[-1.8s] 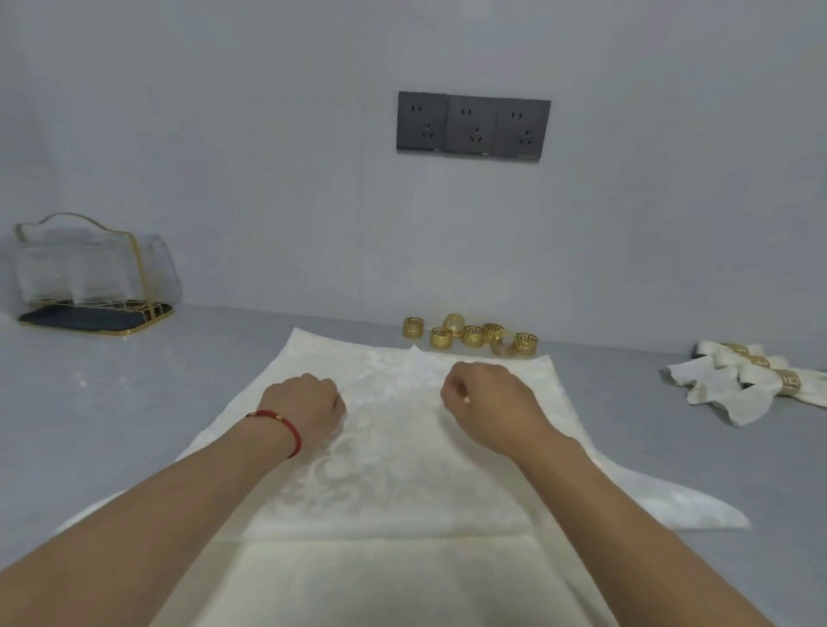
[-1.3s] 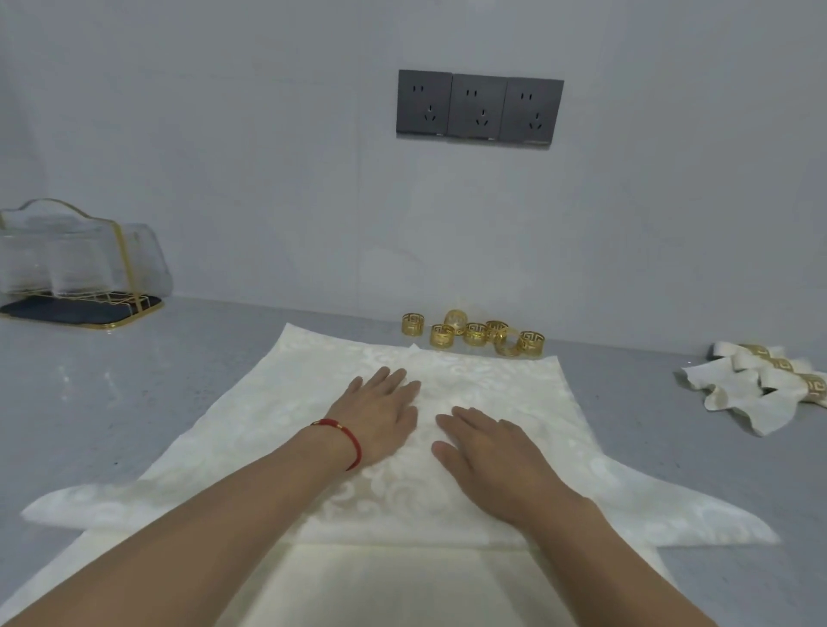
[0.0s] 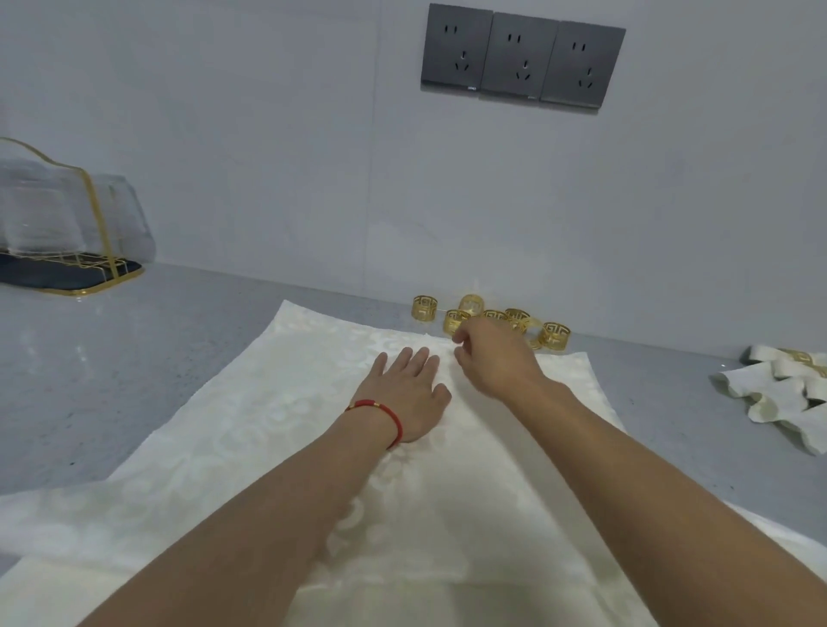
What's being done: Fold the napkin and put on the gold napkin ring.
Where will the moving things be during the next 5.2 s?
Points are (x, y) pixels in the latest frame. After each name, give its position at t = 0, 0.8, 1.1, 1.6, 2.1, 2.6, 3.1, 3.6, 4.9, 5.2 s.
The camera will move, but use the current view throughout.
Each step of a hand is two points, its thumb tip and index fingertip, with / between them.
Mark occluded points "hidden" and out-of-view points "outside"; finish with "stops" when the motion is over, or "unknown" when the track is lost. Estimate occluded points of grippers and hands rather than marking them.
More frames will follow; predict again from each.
left hand: (439, 381)/(435, 350) (409, 361)/(412, 337) (415, 343)/(417, 347) (411, 348)/(425, 346) (414, 353)/(421, 344) (407, 352)/(419, 357) (409, 363)/(422, 358) (402, 371)/(418, 375) (404, 375)/(412, 369) (395, 381)/(411, 383)
right hand: (462, 348)/(459, 340) (450, 363)/(432, 364) (450, 363)/(432, 371) (452, 358)/(438, 359) (443, 351)/(444, 365) (452, 359)/(447, 361) (449, 368)/(442, 362) (459, 373)/(447, 379) (469, 387)/(464, 381) (466, 393)/(469, 393)

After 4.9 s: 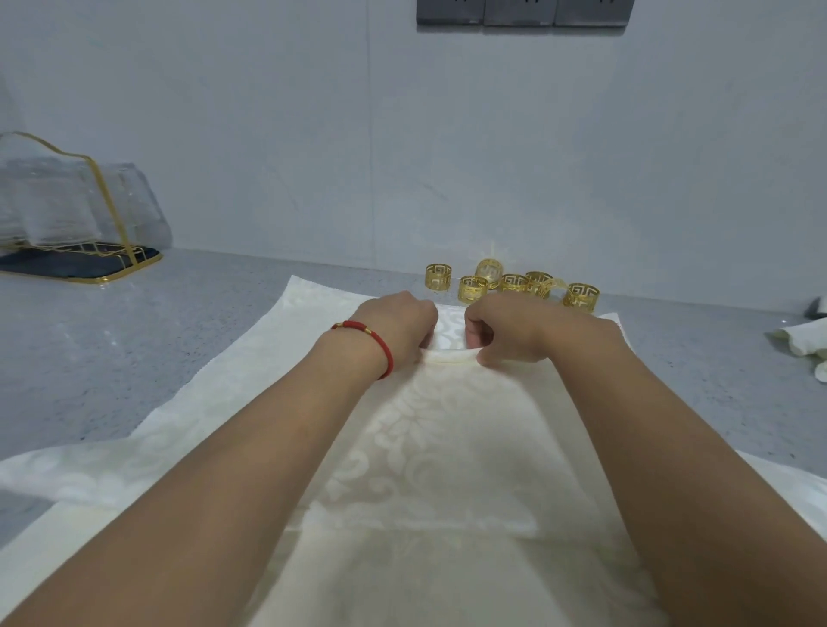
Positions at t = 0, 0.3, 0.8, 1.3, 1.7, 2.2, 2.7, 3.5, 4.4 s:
white damask napkin: (442, 446) (440, 450) (441, 448) (444, 448) (448, 439) (445, 441) (447, 439) (452, 423) (448, 419)
left hand: (413, 345)/(420, 338) (402, 351)/(419, 353) (398, 351)/(407, 351) (370, 366)/(406, 362) (380, 364)/(394, 364) (380, 377)/(392, 375) (371, 382)/(389, 395) (376, 386)/(386, 387) (372, 400)/(389, 389)
right hand: (483, 354)/(477, 348) (479, 360)/(482, 361) (485, 361)/(486, 357) (512, 366)/(496, 354) (530, 382)/(509, 379) (516, 386)/(506, 382) (526, 388)/(517, 392) (518, 395)/(515, 391) (516, 411)/(509, 406)

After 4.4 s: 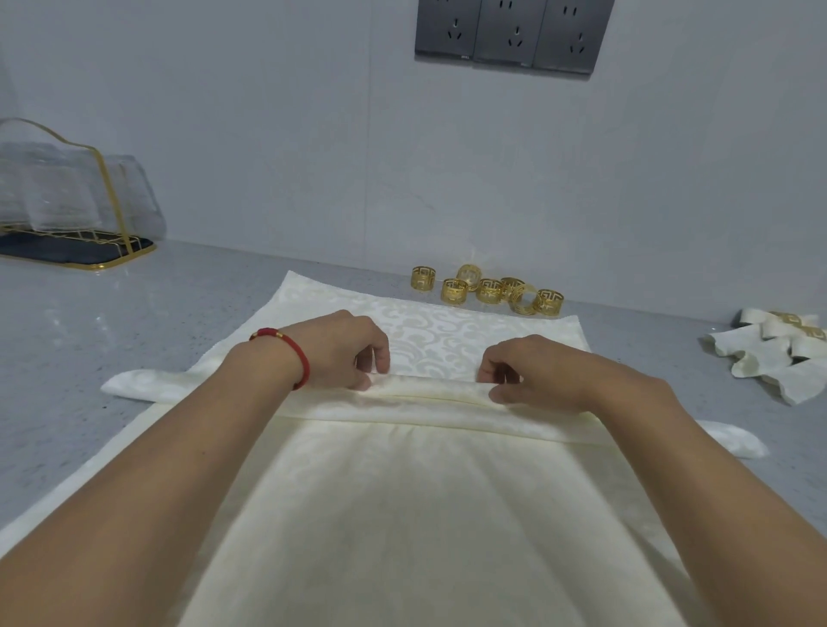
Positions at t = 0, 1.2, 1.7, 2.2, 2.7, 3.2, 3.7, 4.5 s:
white damask napkin: (433, 398) (445, 409) (412, 410) (408, 405) (420, 420) (436, 418) (484, 420) (480, 433)
left hand: (367, 381)/(383, 372) (396, 407)/(423, 378) (389, 393)/(396, 396) (401, 394)/(383, 392) (421, 400)/(413, 417) (425, 416)/(429, 416) (445, 414)/(409, 424) (438, 425)/(416, 432)
right hand: (491, 393)/(485, 389) (541, 439)/(497, 395) (425, 390)/(426, 362) (420, 391)/(430, 353) (414, 395)/(432, 354) (429, 384)/(428, 369) (523, 414)/(558, 409) (521, 430)/(514, 421)

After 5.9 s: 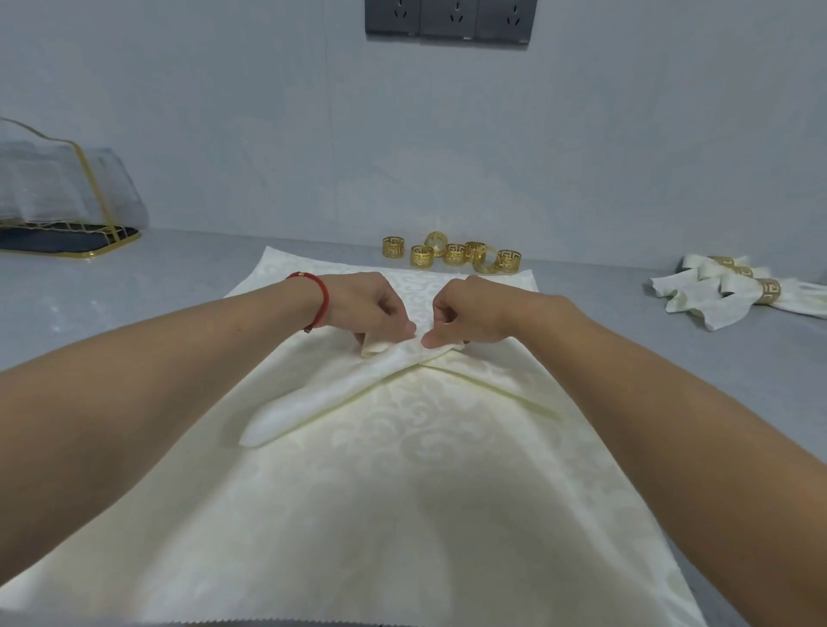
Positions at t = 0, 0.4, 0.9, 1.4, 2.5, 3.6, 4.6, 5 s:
white damask napkin: (416, 354) (419, 349) (424, 344) (425, 341) (407, 307) (448, 314) (467, 304) (465, 300)
gold napkin ring: (486, 261) (486, 261) (486, 261) (486, 261) (520, 261) (513, 330) (497, 307) (492, 301)
left hand: (416, 337)/(407, 341) (408, 342)/(411, 332) (416, 354)/(413, 331) (420, 344)/(412, 330) (380, 311)/(371, 311) (411, 323)/(401, 319) (437, 304)/(431, 317) (434, 305)/(429, 316)
right hand: (421, 342)/(446, 335) (432, 358)/(425, 339) (435, 343)/(419, 332) (429, 339)/(419, 334) (512, 247)/(527, 252) (513, 351)/(515, 310) (495, 301)/(523, 303) (517, 302)/(502, 295)

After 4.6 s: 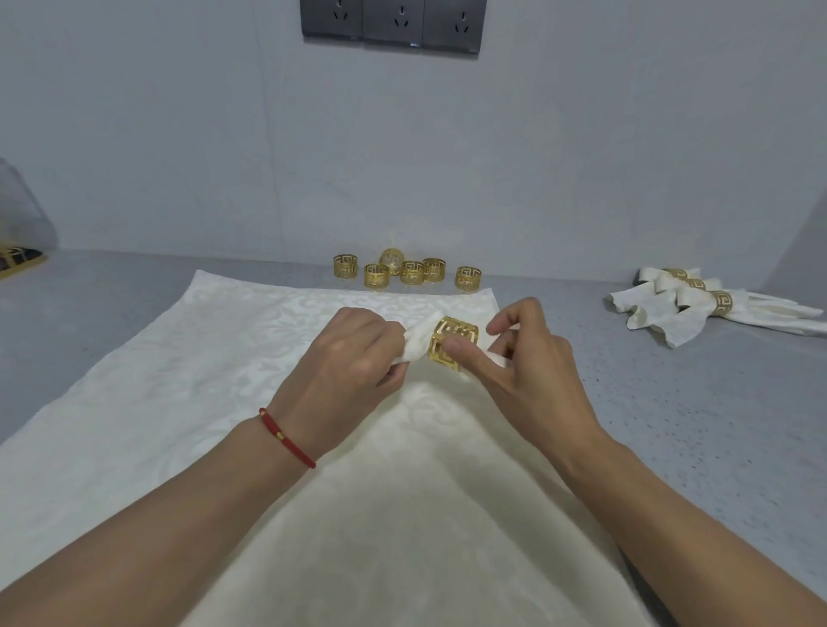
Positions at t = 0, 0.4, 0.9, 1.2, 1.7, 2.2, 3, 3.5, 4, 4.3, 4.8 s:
white damask napkin: (420, 340) (418, 335) (430, 344) (436, 352) (442, 362) (420, 371) (412, 364) (468, 320) (674, 354) (709, 349) (735, 323)
gold napkin ring: (454, 344) (447, 336) (458, 350) (463, 359) (470, 366) (439, 365) (437, 354) (465, 310) (660, 346) (707, 346) (747, 317)
left hand: (386, 341)/(380, 356) (383, 341)/(377, 355) (395, 342)/(390, 360) (391, 348)/(391, 368) (405, 351)/(395, 370) (451, 370)/(454, 347) (409, 366)/(418, 325) (462, 323)/(474, 306) (690, 358)/(690, 336) (690, 344)/(675, 338) (720, 302)/(708, 299)
right hand: (450, 338)/(482, 337) (476, 336)/(458, 328) (463, 347)/(456, 354) (458, 360)/(454, 371) (461, 367)/(456, 384) (442, 368)/(437, 369) (473, 318)/(471, 336) (612, 404)/(604, 394) (747, 337)/(730, 337) (785, 337)/(777, 328) (805, 356)/(804, 336)

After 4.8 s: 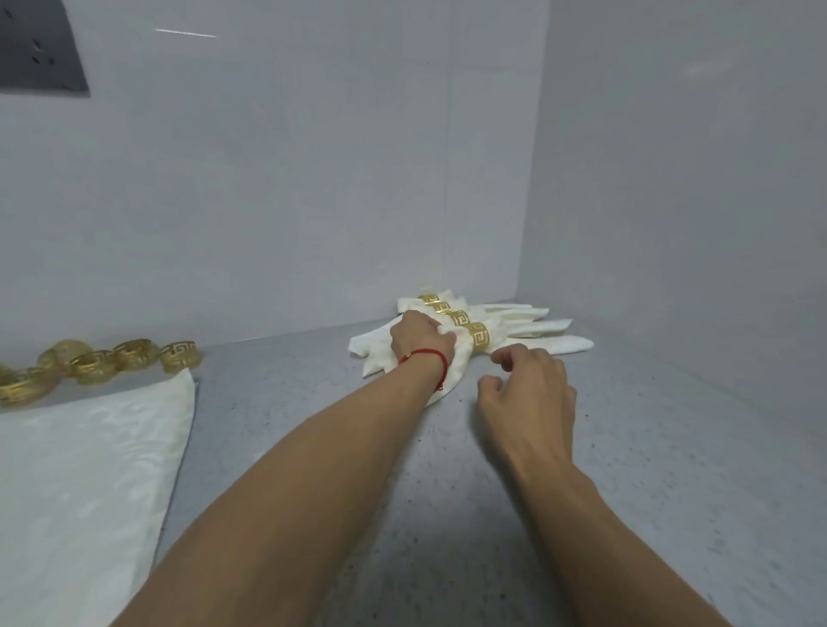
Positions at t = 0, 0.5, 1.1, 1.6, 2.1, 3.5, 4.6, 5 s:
white damask napkin: (71, 485) (71, 485) (71, 485) outside outside (67, 567) (117, 583) (114, 584)
left hand: (443, 327)/(436, 325) (404, 328)/(410, 315) outside unknown
right hand: (496, 374)/(497, 350) (474, 386)/(470, 370) outside outside outside outside (42, 411)/(41, 417) (42, 423)/(19, 428)

